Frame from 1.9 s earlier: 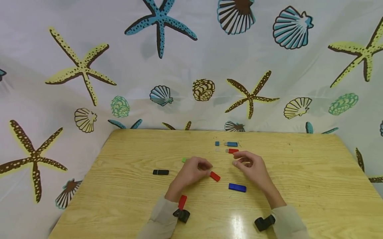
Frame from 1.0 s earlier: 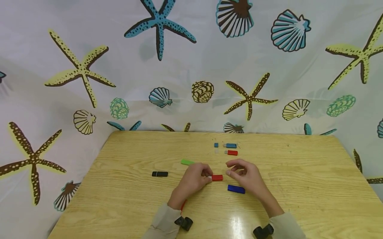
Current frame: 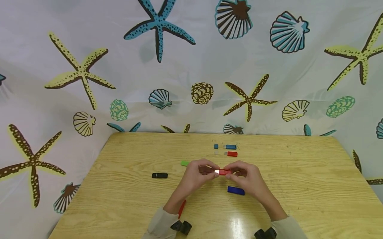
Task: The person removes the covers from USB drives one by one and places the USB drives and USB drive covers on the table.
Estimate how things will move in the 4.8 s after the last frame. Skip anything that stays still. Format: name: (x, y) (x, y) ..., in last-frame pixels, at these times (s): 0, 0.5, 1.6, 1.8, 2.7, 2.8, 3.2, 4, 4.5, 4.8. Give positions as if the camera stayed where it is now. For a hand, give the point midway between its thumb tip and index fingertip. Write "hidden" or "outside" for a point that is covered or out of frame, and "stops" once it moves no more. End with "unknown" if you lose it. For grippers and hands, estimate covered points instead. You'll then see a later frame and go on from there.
red USB drive: (224, 172) (225, 170) (227, 169) (227, 169) (232, 166) (244, 160) (243, 160) (241, 160) stops
clear USB cap: (217, 172) (217, 170) (218, 169) (219, 169) (215, 166) (203, 161) (203, 159) (207, 162) (210, 161) (211, 162)
left hand: (206, 167) (207, 165) (208, 163) (208, 163) (203, 161) (195, 157) (193, 155) (197, 157) (200, 157) (201, 157)
right hand: (212, 167) (213, 165) (214, 164) (215, 165) (221, 162) (229, 158) stops

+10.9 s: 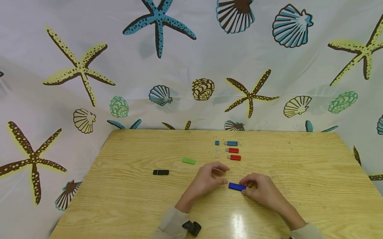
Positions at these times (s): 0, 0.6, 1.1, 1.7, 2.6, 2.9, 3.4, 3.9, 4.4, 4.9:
dark blue USB drive: (239, 187) (238, 183) (237, 180) (235, 173) (230, 167) (230, 166) (231, 168) (242, 163) (241, 162) (240, 160)
dark blue USB cap: (231, 185) (230, 181) (229, 177) (227, 171) (221, 165) (220, 166) (221, 167) (211, 164) (210, 161) (210, 160)
left hand: (215, 169) (218, 173) (217, 172) (215, 167) (210, 160) (210, 160) (210, 161) (203, 158) (200, 156) (200, 155)
right hand: (225, 181) (225, 178) (225, 175) (222, 168) (218, 162) (218, 162) (219, 163) (230, 159) stops

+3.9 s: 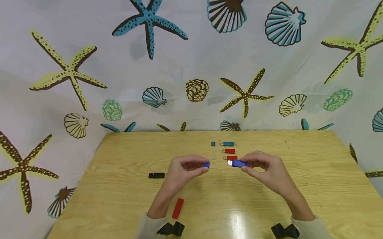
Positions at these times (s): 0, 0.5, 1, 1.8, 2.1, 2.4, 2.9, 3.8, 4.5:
dark blue USB drive: (238, 164) (237, 163) (236, 161) (235, 160) (234, 160) (234, 161) (233, 162) stops

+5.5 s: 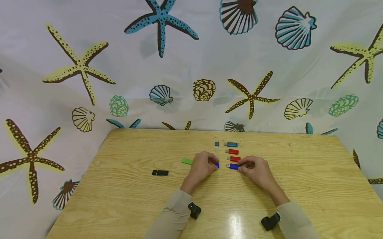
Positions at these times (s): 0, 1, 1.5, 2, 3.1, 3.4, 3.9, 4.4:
green USB drive: (190, 161) (190, 161) (190, 161) (190, 161) (190, 162) (192, 164) (196, 167) (209, 169)
green USB cap: (184, 160) (184, 160) (184, 160) (184, 160) (184, 163) (185, 166) (189, 167) (202, 169)
left hand: (206, 160) (204, 159) (197, 156) (187, 155) (177, 159) (178, 160) (182, 162) (193, 164)
right hand: (224, 161) (224, 157) (224, 158) (223, 159) (213, 164) (209, 166) (204, 168) (203, 167)

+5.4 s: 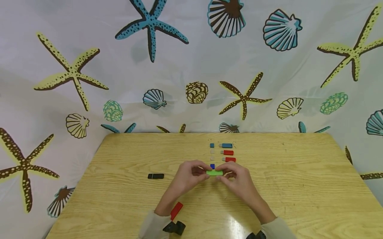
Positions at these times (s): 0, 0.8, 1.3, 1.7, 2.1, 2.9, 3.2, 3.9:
green USB drive: (217, 173) (220, 173) (222, 173) (222, 173) (222, 174) (233, 167) stops
green USB cap: (209, 173) (212, 172) (213, 173) (213, 174) (213, 173) (204, 166) (207, 167) (210, 169)
right hand: (204, 168) (206, 168) (207, 167) (208, 168) (208, 169) (219, 163) stops

